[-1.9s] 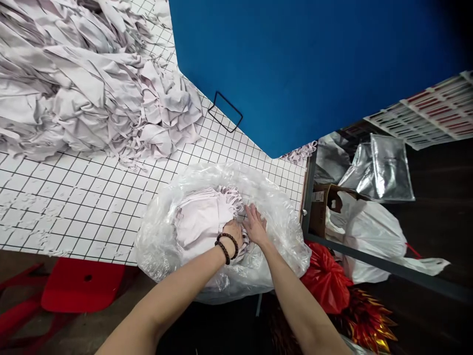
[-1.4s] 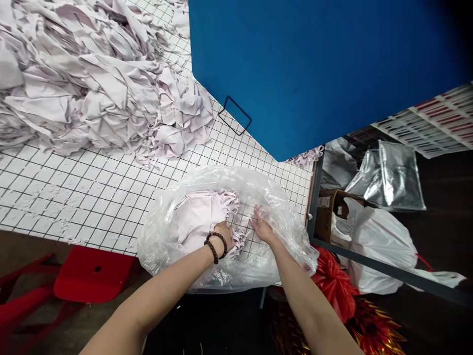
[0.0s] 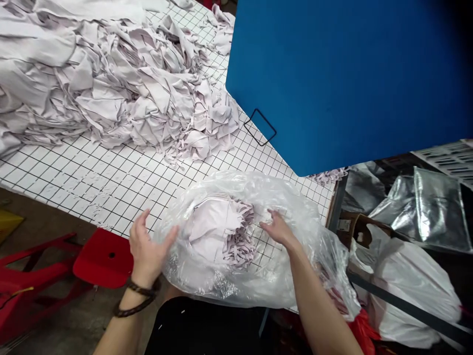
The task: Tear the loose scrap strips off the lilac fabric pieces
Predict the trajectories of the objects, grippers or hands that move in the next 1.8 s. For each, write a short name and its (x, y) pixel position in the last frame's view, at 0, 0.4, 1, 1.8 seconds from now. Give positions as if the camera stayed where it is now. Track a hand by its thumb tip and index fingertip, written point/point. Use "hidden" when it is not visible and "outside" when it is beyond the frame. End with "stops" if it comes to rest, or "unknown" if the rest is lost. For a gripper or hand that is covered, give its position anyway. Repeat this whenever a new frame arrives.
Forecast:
clear plastic bag: (251, 242) (260, 247) (264, 247) (256, 235)
stack of lilac fabric pieces: (220, 232) (225, 229) (269, 207) (265, 198)
left hand: (176, 225)/(159, 212) (192, 228)/(194, 221) (285, 178)/(273, 170) (252, 162)/(251, 158)
right hand: (258, 219)/(263, 209) (236, 233)/(239, 224) (261, 209)/(249, 202) (289, 167)/(287, 160)

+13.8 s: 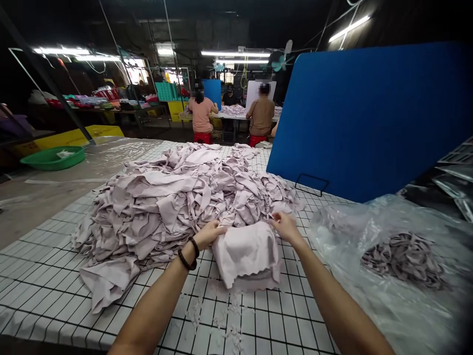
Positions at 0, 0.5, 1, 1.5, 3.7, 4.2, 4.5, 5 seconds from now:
lilac fabric piece with straps: (248, 252) (248, 259) (253, 259) (254, 244) outside (259, 295) (257, 289) (258, 293)
left hand: (229, 229)/(227, 228) (231, 277)/(232, 278) (215, 277)/(223, 269) (202, 224)/(212, 232) outside (222, 264)/(221, 252) (222, 260)/(220, 253) outside
right hand: (269, 218)/(272, 219) (279, 273)/(276, 275) (296, 263)/(295, 262) (309, 244)/(297, 246) unknown

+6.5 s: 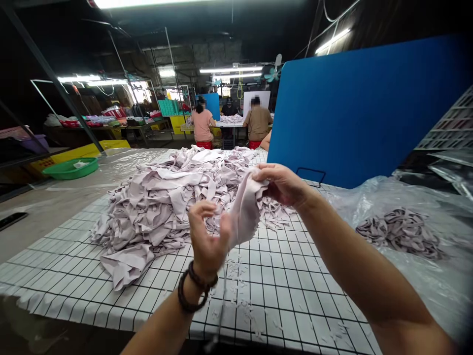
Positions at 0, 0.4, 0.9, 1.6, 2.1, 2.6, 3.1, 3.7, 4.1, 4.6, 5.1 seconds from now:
lilac fabric piece with straps: (244, 209) (246, 204) (261, 206) (274, 184) (264, 273) (268, 285) (263, 285) (262, 285) (262, 285) (265, 279) (264, 279)
left hand: (230, 217)/(218, 205) (268, 239)/(242, 221) (232, 212)/(229, 209) (246, 181)/(245, 181) (221, 281)/(231, 280) (278, 286)/(283, 284) (294, 279)/(301, 271) (294, 278)/(301, 271) (294, 279)/(301, 272) (282, 235)/(291, 244) (299, 263)/(288, 255)
right hand: (254, 181)/(253, 177) (262, 160)/(259, 149) (297, 179)/(298, 171) (321, 184)/(315, 187) (311, 295)/(308, 303) (293, 244)/(294, 246) (287, 225)/(286, 227) (294, 223)/(294, 215) (297, 218)/(295, 215) (288, 234)/(282, 232) (293, 258)/(293, 271)

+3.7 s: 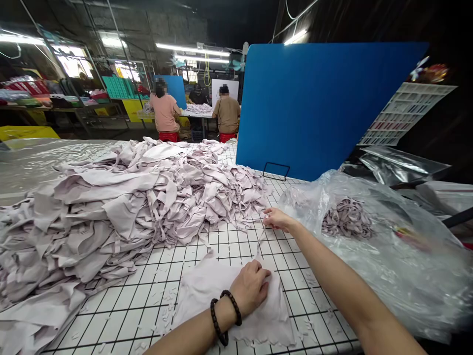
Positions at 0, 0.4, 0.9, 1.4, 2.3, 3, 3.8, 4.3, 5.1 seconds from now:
left hand: (265, 285)/(271, 275) (265, 285)/(271, 276) (251, 243)/(260, 250) (268, 273)/(258, 260) (264, 249)/(264, 249) (257, 242)/(266, 234) (256, 252)/(251, 243) (251, 284)/(250, 276) (254, 283)/(247, 282)
right hand: (263, 223)/(263, 215) (266, 216)/(263, 214) (257, 241)/(251, 238) (263, 269)/(264, 281) (274, 237)/(270, 236) (284, 215)/(281, 217) (269, 240)/(266, 240) (257, 268)/(257, 270) (250, 275)/(256, 283)

